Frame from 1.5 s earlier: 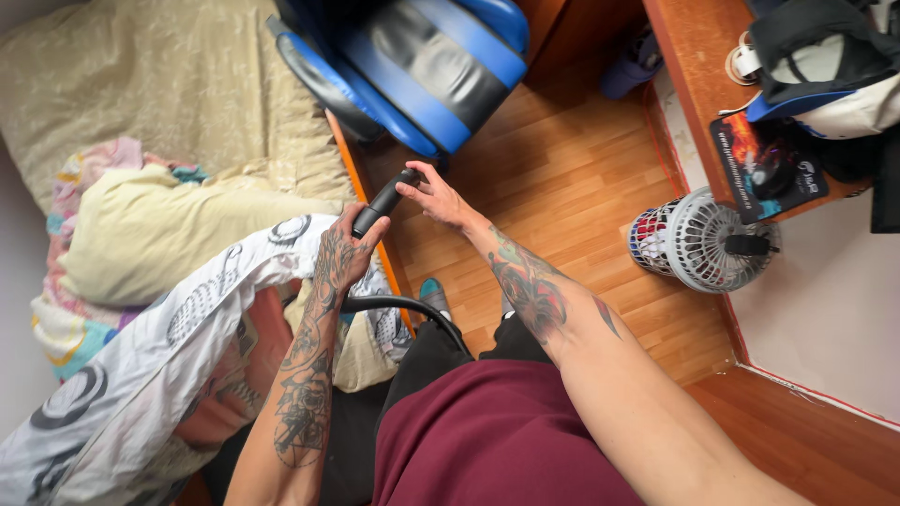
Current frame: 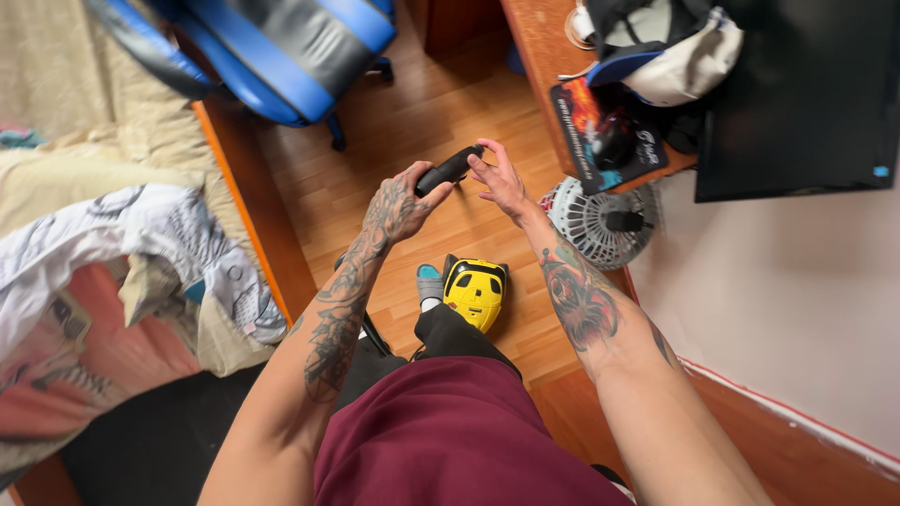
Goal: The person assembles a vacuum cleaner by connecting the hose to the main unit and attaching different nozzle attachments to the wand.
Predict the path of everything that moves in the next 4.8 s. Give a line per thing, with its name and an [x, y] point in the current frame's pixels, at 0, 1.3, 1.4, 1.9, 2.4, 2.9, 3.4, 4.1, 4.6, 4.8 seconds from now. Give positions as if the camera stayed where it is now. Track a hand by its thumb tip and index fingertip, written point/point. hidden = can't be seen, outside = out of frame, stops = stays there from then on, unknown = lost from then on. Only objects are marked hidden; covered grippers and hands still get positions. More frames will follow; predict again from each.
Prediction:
black vacuum wand with handle and hose: [449, 170] [201, 284] [231, 274] [426, 205] [508, 204] [382, 232] [211, 293] [292, 288] [482, 251] [530, 245]
left hand: [450, 187]/[433, 173] [191, 309]/[179, 294] [223, 298]/[213, 285] [431, 224]/[414, 210] [514, 225]/[496, 207] [385, 254]/[368, 241] [201, 315]/[192, 306] [287, 311]/[279, 303] [488, 277]/[471, 261] [538, 270]/[521, 248]
right hand: [474, 158]/[481, 141] [219, 258]/[229, 232] [251, 247]/[260, 223] [447, 183]/[448, 167] [531, 188]/[535, 171] [404, 211]/[409, 192] [224, 268]/[239, 244] [309, 261]/[318, 242] [503, 230]/[503, 216] [555, 223]/[554, 207]

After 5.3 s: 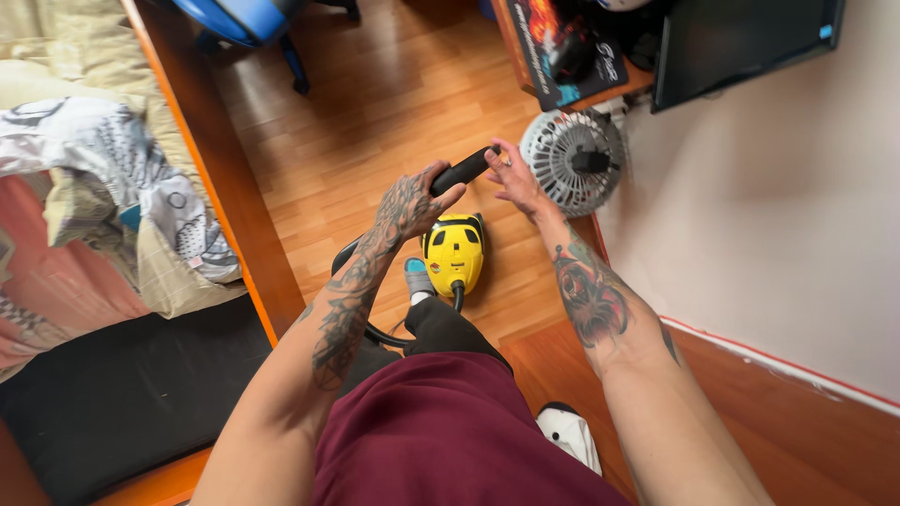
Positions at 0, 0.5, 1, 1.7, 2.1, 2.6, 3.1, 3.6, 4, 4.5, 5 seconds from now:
black vacuum wand with handle and hose: [464, 170] [278, 196] [138, 247] [340, 201] [472, 184] [435, 188] [244, 216] [161, 266] [271, 236] [458, 202] [425, 211]
left hand: [462, 190]/[447, 171] [266, 217]/[253, 206] [113, 267]/[112, 263] [332, 217]/[321, 198] [474, 202]/[461, 183] [429, 207]/[419, 188] [227, 235]/[217, 221] [136, 283]/[131, 275] [259, 256]/[251, 246] [457, 222]/[446, 210] [422, 228]/[411, 209]
right hand: [490, 153]/[494, 142] [300, 170]/[312, 157] [158, 216]/[177, 201] [368, 177]/[376, 170] [503, 166]/[499, 161] [460, 170]/[465, 161] [269, 190]/[284, 181] [185, 235]/[199, 224] [296, 208]/[305, 199] [486, 186]/[484, 179] [451, 193]/[455, 186]

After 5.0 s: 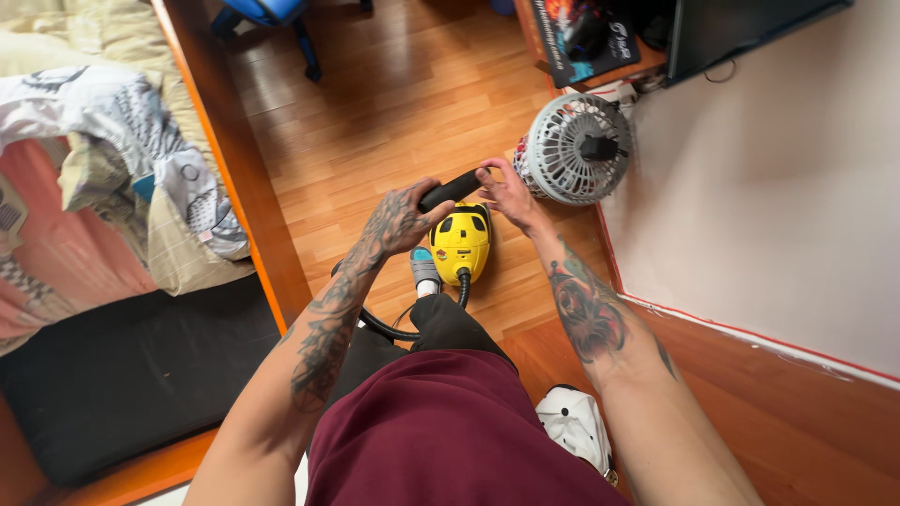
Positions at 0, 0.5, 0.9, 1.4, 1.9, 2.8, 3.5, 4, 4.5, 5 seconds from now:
black vacuum wand with handle and hose: [453, 190] [263, 205] [181, 231] [293, 207] [452, 184] [491, 187] [210, 181] [137, 200] [309, 141] [491, 99]
left hand: [453, 205]/[440, 187] [248, 221]/[240, 213] [160, 245]/[156, 241] [277, 220]/[267, 210] [453, 197]/[439, 185] [491, 202]/[478, 182] [192, 195]/[183, 182] [108, 213]/[103, 201] [293, 151]/[284, 138] [491, 106]/[479, 92]
right hand: [480, 173]/[482, 167] [288, 179]/[302, 173] [203, 202]/[221, 193] [322, 182]/[329, 179] [480, 164]/[477, 164] [519, 175]/[523, 168] [240, 155]/[260, 145] [166, 167]/[185, 158] [342, 119]/[347, 116] [524, 81]/[518, 82]

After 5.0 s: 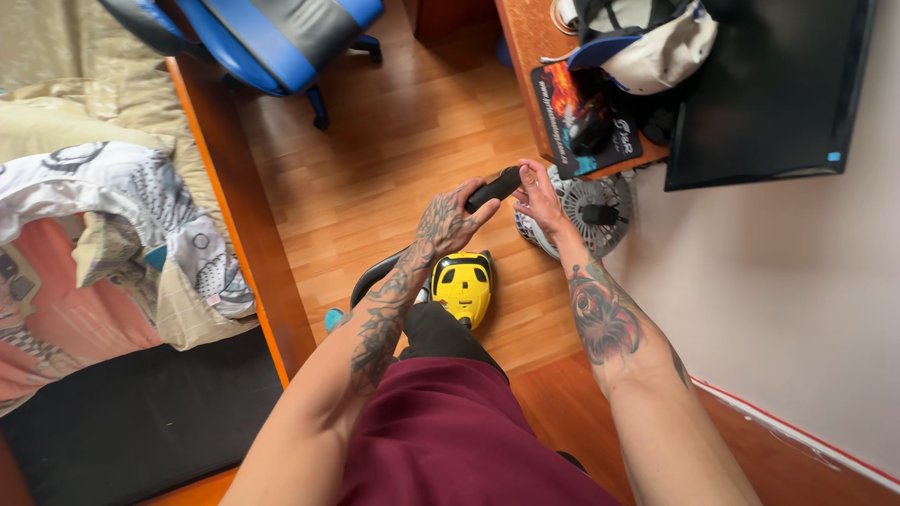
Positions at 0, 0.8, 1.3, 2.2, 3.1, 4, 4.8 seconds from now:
black vacuum wand with handle and hose: [495, 188] [326, 187] [122, 235] [334, 164] [404, 116] [31, 172] [317, 108]
left hand: [496, 204]/[484, 186] [314, 204]/[304, 187] [89, 255]/[87, 243] [322, 169]/[313, 156] [397, 116]/[388, 103] outside [295, 108]/[290, 96]
right hand: [527, 169]/[521, 164] [362, 166]/[369, 157] [150, 204]/[171, 194] [369, 142]/[373, 138] [439, 103]/[440, 103] [71, 142]/[93, 137] [355, 87]/[361, 91]

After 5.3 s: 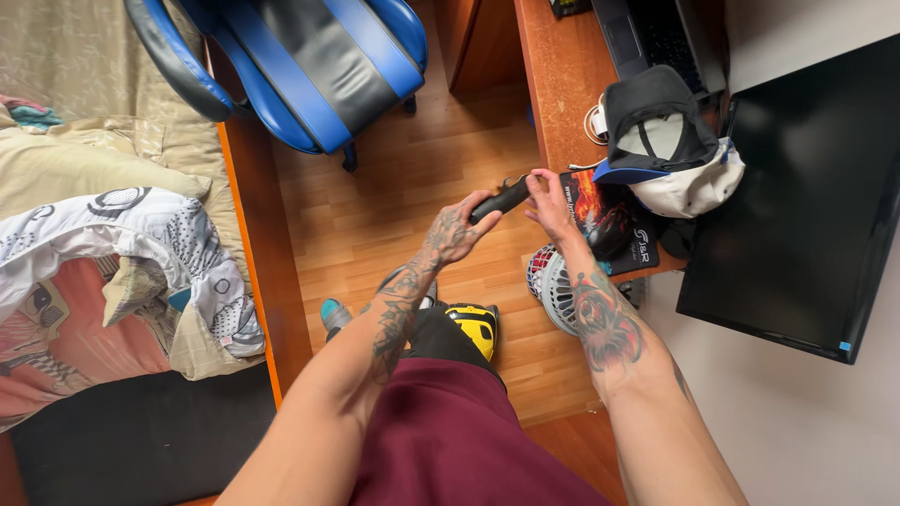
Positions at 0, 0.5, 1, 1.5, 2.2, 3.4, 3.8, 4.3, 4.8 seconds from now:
black vacuum wand with handle and hose: [502, 201] [418, 189] [198, 209] [136, 222] [399, 151] [411, 129] [361, 80] [392, 68] [422, 84]
left hand: [499, 215]/[491, 195] [412, 204]/[403, 186] [167, 228]/[162, 212] [94, 241]/[98, 225] [385, 158]/[384, 144] [397, 150]/[390, 124] [356, 87]/[346, 72] [390, 65]/[382, 63] [421, 88]/[411, 80]
right hand: [531, 179]/[534, 175] [449, 166]/[452, 161] [233, 177]/[245, 173] [173, 190]/[190, 186] [435, 133]/[436, 133] [435, 117]/[440, 103] [390, 62]/[391, 55] [417, 51]/[417, 49] [443, 63]/[447, 64]

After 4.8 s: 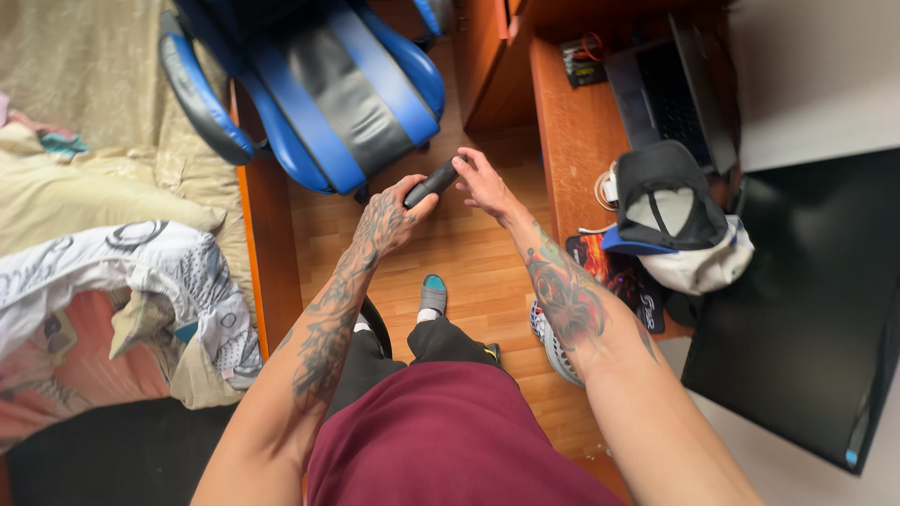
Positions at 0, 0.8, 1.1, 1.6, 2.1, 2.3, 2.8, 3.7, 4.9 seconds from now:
black vacuum wand with handle and hose: [435, 183] [393, 297] [332, 309] [201, 310] [127, 222] [118, 203] [44, 173] [14, 182] [156, 294]
blue and black gaming chair: [345, 98] [345, 98] [345, 98] [345, 98] [345, 98] [345, 98] [345, 98] [338, 89] [457, 217]
left hand: [435, 200]/[425, 184] [374, 332]/[370, 298] [315, 345]/[311, 314] [181, 339]/[176, 321] [113, 234]/[114, 227] [95, 214]/[93, 207] [37, 187]/[34, 186] outside/[1, 198] [126, 329]/[124, 311]
right hand: [457, 161]/[460, 153] [411, 270]/[414, 250] [359, 284]/[366, 260] [225, 281]/[232, 264] [145, 209]/[155, 181] [140, 187]/[147, 168] [194, 139]/[214, 124] [230, 178]/[260, 150] [372, 336]/[393, 311]

